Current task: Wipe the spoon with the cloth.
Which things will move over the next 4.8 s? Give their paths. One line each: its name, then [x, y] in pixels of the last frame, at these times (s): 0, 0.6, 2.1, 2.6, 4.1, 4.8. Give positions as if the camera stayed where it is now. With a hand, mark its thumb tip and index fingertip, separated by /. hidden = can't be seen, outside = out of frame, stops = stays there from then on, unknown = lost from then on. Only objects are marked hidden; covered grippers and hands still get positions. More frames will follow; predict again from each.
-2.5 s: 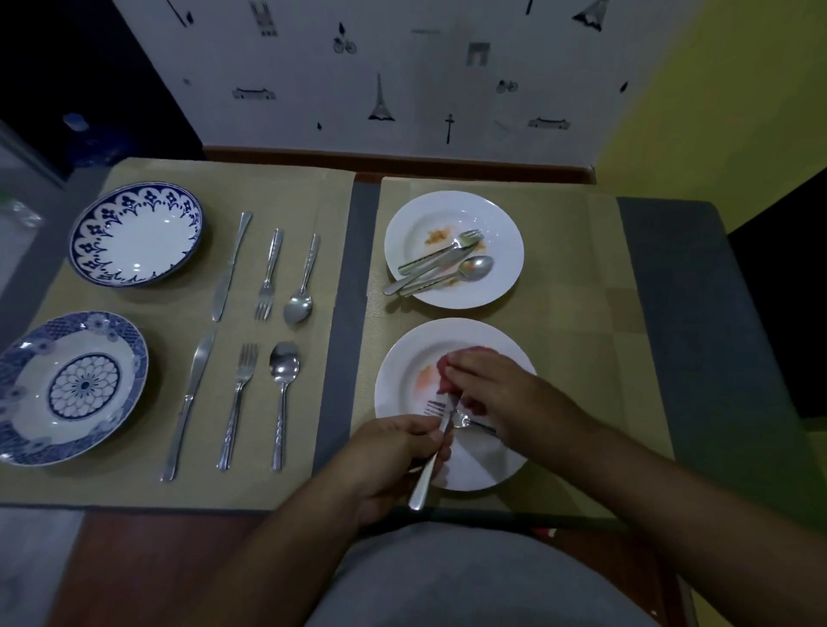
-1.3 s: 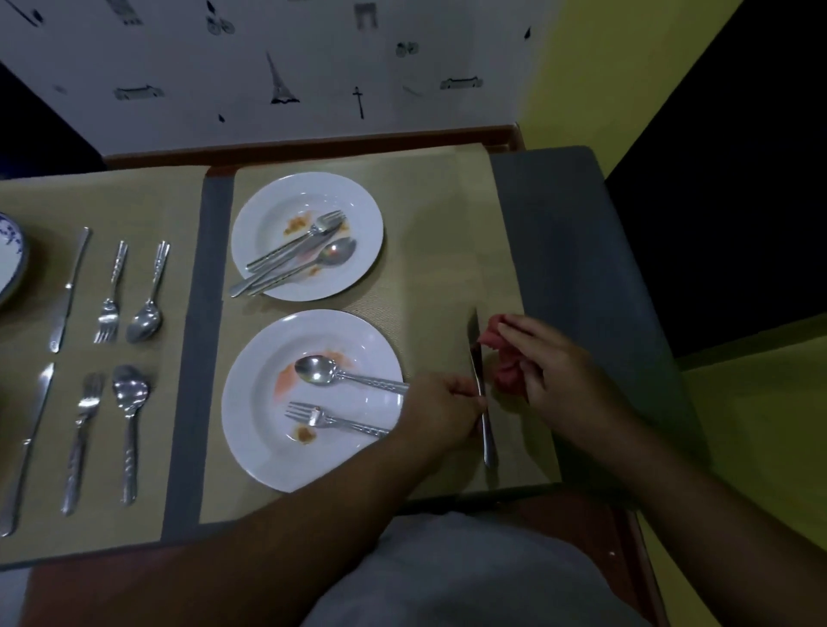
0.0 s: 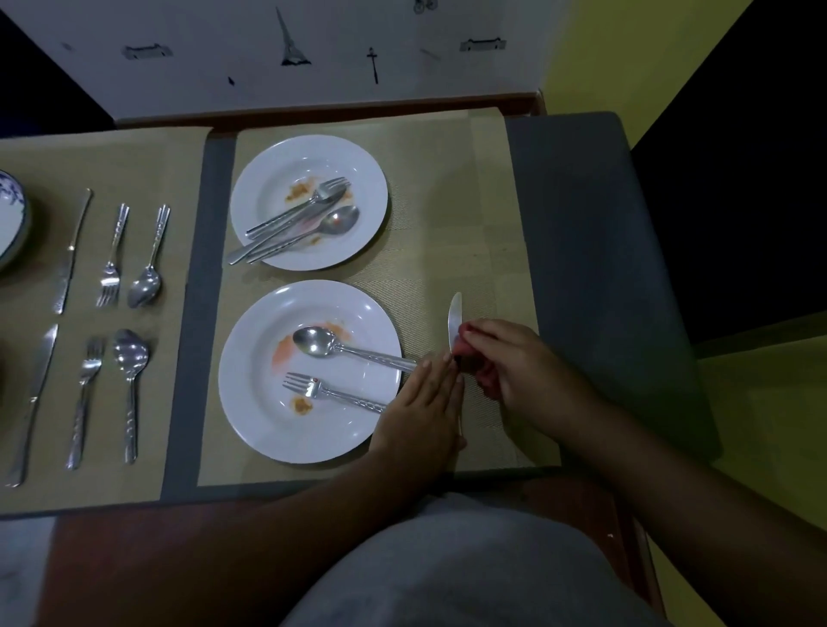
red cloth: [473, 358] [457, 358] [264, 355] [273, 325] [249, 343] [354, 309]
silver table knife: [456, 359] [443, 358] [437, 386] stops
silver spoon: [349, 349] [349, 349] [285, 371] [262, 381] [248, 390] [316, 368]
left hand: [469, 427]/[463, 364] [449, 449]/[438, 388] [268, 376]/[296, 375] [241, 396]/[266, 396] [249, 413]/[256, 397] [310, 393]/[321, 385]
right hand: [480, 363]/[463, 324] [461, 378]/[443, 344] [293, 378]/[257, 351] [302, 348]/[275, 319] [281, 350]/[245, 328] [386, 329]/[356, 290]

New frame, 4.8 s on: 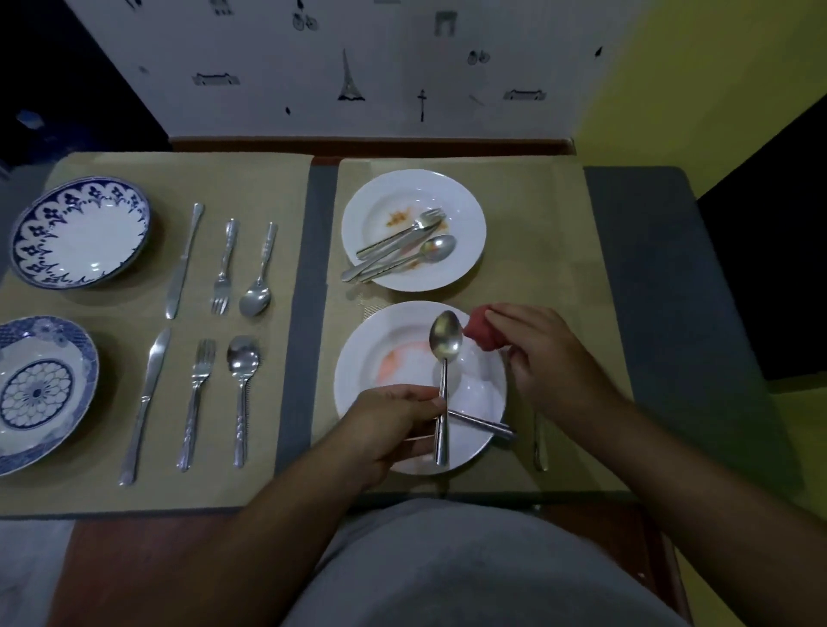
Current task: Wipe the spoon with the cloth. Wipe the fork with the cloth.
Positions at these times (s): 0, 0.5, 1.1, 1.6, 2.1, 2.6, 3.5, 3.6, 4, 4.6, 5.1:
red cloth: [483, 330] [622, 349] [634, 371] [548, 360] [476, 376] [454, 345] [429, 338] [430, 329] [389, 375] [407, 364] [496, 328]
silver spoon: [443, 383] [587, 374] [618, 399] [614, 384] stops
silver fork: [463, 418] [463, 418] [463, 418] [463, 418] [455, 413] [424, 406] [376, 402] [372, 405] [377, 427] [390, 423] [455, 416]
left hand: [443, 406]/[449, 399] [584, 391]/[589, 389] [616, 410]/[617, 414] [522, 384]/[530, 404] [461, 405]/[465, 418] [424, 382]/[439, 399] [370, 417]/[385, 412] [372, 415]/[382, 410] [385, 416]/[396, 409] [397, 418]/[407, 410] [458, 416]/[461, 411]
right hand: [512, 350]/[488, 313] [654, 376]/[637, 329] [667, 400]/[644, 352] [582, 381]/[553, 338] [516, 387]/[477, 356] [474, 363]/[449, 324] [444, 357]/[412, 335] [446, 352]/[425, 318] [408, 393]/[386, 388] [450, 370]/[415, 368] [520, 343]/[497, 319]

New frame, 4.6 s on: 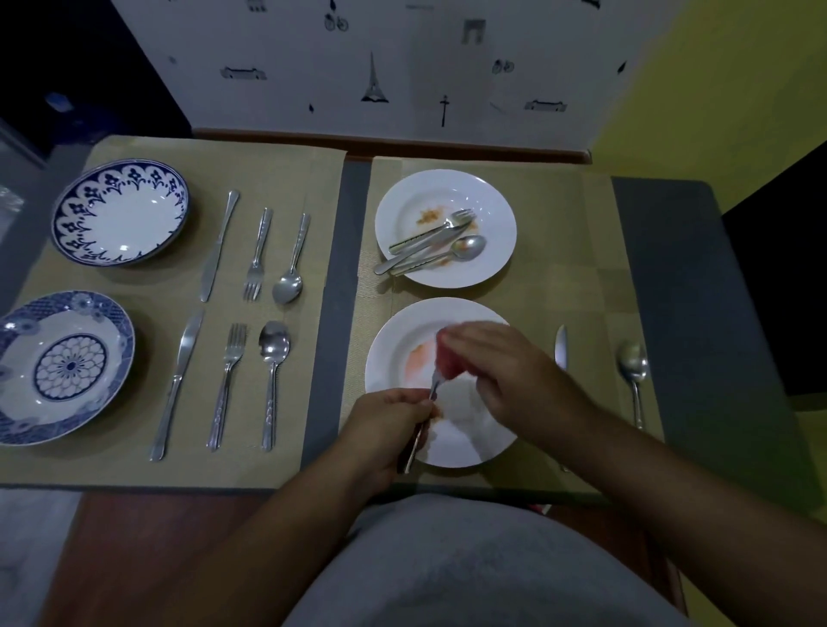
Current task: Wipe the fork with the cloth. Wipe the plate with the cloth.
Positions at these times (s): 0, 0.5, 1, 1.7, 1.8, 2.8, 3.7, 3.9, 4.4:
red cloth: [447, 356] [533, 326] [655, 355] [658, 376] [651, 375] [468, 351] [396, 372] [412, 393] [463, 334]
silver fork: [424, 414] [483, 410] [596, 400] [594, 400] [599, 400] [590, 384] stops
left hand: [431, 409]/[441, 402] [492, 410]/[494, 406] [612, 398]/[609, 400] [604, 397]/[603, 398] [603, 396]/[610, 400] [426, 378]/[418, 384] [375, 375]/[384, 367] [373, 380]/[384, 371] [375, 384]/[390, 373]
right hand: [490, 363]/[454, 360] [556, 342]/[535, 317] [675, 381]/[661, 331] [675, 400]/[664, 350] [669, 400]/[654, 349] [490, 366]/[456, 345] [395, 396]/[390, 360] [422, 424]/[406, 380] [478, 359]/[462, 331]

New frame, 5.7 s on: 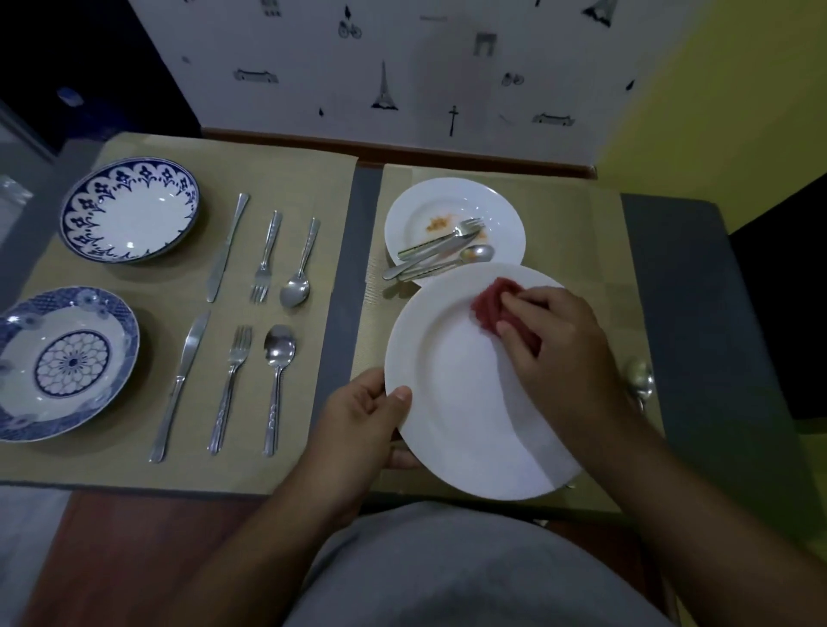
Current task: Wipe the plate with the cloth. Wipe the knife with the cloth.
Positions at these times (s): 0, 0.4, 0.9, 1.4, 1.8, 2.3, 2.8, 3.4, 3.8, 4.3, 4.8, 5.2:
red cloth: [499, 308] [495, 290] [427, 336] [425, 333] [462, 304] [441, 337] [438, 367] [447, 394] [442, 390] [480, 305] [500, 304] [504, 284]
white plate: [498, 380] [495, 384] [494, 382] [510, 398] [500, 383] [483, 376] [448, 367] [444, 392] stops
silver table knife: [430, 255] [430, 255] [430, 255] [430, 255] [430, 255] [430, 255] [430, 255] [430, 255] [430, 255] [432, 254] [436, 261] [427, 300]
left hand: [400, 391]/[418, 376] [396, 392]/[416, 372] [390, 379]/[416, 371] [403, 380]/[428, 380] [404, 383]/[427, 377] [387, 375]/[412, 370] [369, 382]/[387, 373] [372, 398]/[385, 389] [351, 367]/[349, 381] [396, 254]/[391, 261] [411, 266]/[401, 263] [419, 340]/[434, 324]
right hand: [509, 327]/[510, 293] [501, 306]/[504, 270] [448, 353]/[432, 323] [447, 346]/[434, 319] [479, 324]/[471, 292] [459, 353]/[438, 345] [447, 373]/[435, 362] [461, 443]/[439, 369] [450, 419]/[433, 372] [484, 331]/[473, 278] [500, 327]/[503, 270] [498, 293]/[505, 254]

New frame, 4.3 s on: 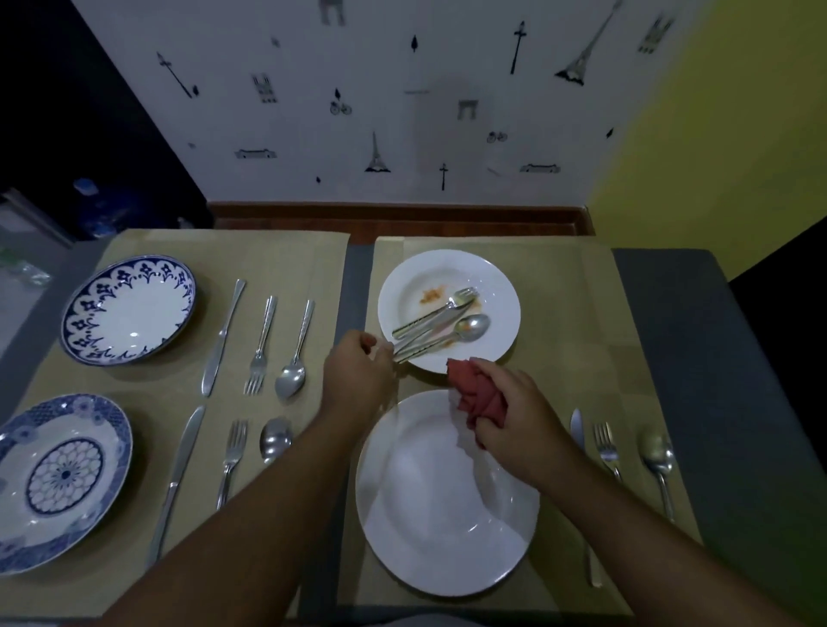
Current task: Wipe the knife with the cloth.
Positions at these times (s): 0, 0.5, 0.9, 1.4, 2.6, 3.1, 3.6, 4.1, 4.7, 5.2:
red cloth: [477, 392] [498, 385] [499, 369] [439, 335] [419, 444] [449, 401] [438, 469] [469, 391] [472, 461] [488, 473]
silver table knife: [426, 330] [434, 330] [426, 377] [429, 371] [424, 482] [434, 482] [437, 488] [441, 483] [430, 462] [462, 489]
left hand: [388, 341]/[383, 348] [404, 349]/[395, 344] [417, 432]/[431, 414] [418, 419]/[431, 398] [419, 548]/[429, 533] [427, 548]/[437, 508] [445, 549]/[448, 529] [438, 549]/[438, 532] [441, 499]/[449, 500] [416, 455]/[428, 449]
right hand: [483, 419]/[467, 363] [501, 411]/[498, 349] [494, 379]/[497, 338] [455, 350]/[434, 332] [460, 450]/[420, 436] [493, 411]/[452, 376] [466, 462]/[432, 446] [496, 398]/[467, 393] [501, 482]/[469, 455] [514, 494]/[480, 462]

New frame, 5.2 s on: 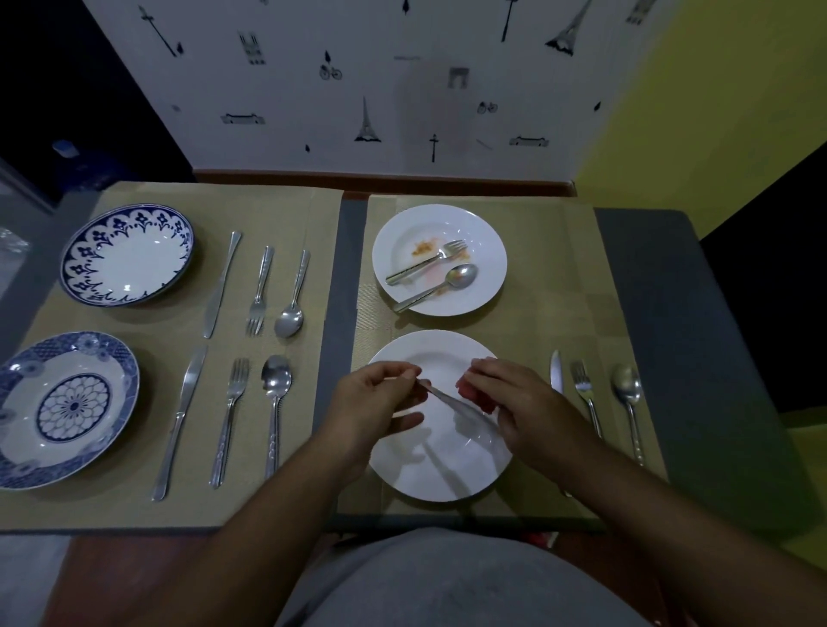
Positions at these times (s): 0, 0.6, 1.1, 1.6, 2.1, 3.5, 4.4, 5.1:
red cloth: [476, 393] [483, 385] [518, 378] [610, 340] [617, 326] [611, 329] [608, 331] [603, 341]
silver table knife: [452, 402] [446, 393] [481, 382] [559, 298] [565, 283] [554, 291] [556, 277] [556, 277]
left hand: [411, 375]/[422, 371] [429, 360]/[438, 342] [474, 359]/[476, 348] [551, 285]/[553, 273] [551, 276]/[544, 269] [541, 313]/[535, 306] [564, 385]/[562, 351] [574, 353]/[564, 315]
right hand: [498, 411]/[468, 384] [506, 400]/[479, 368] [533, 394]/[513, 357] [627, 360]/[605, 318] [629, 342]/[610, 300] [625, 344]/[606, 302] [633, 346]/[606, 318] [626, 358]/[600, 323]

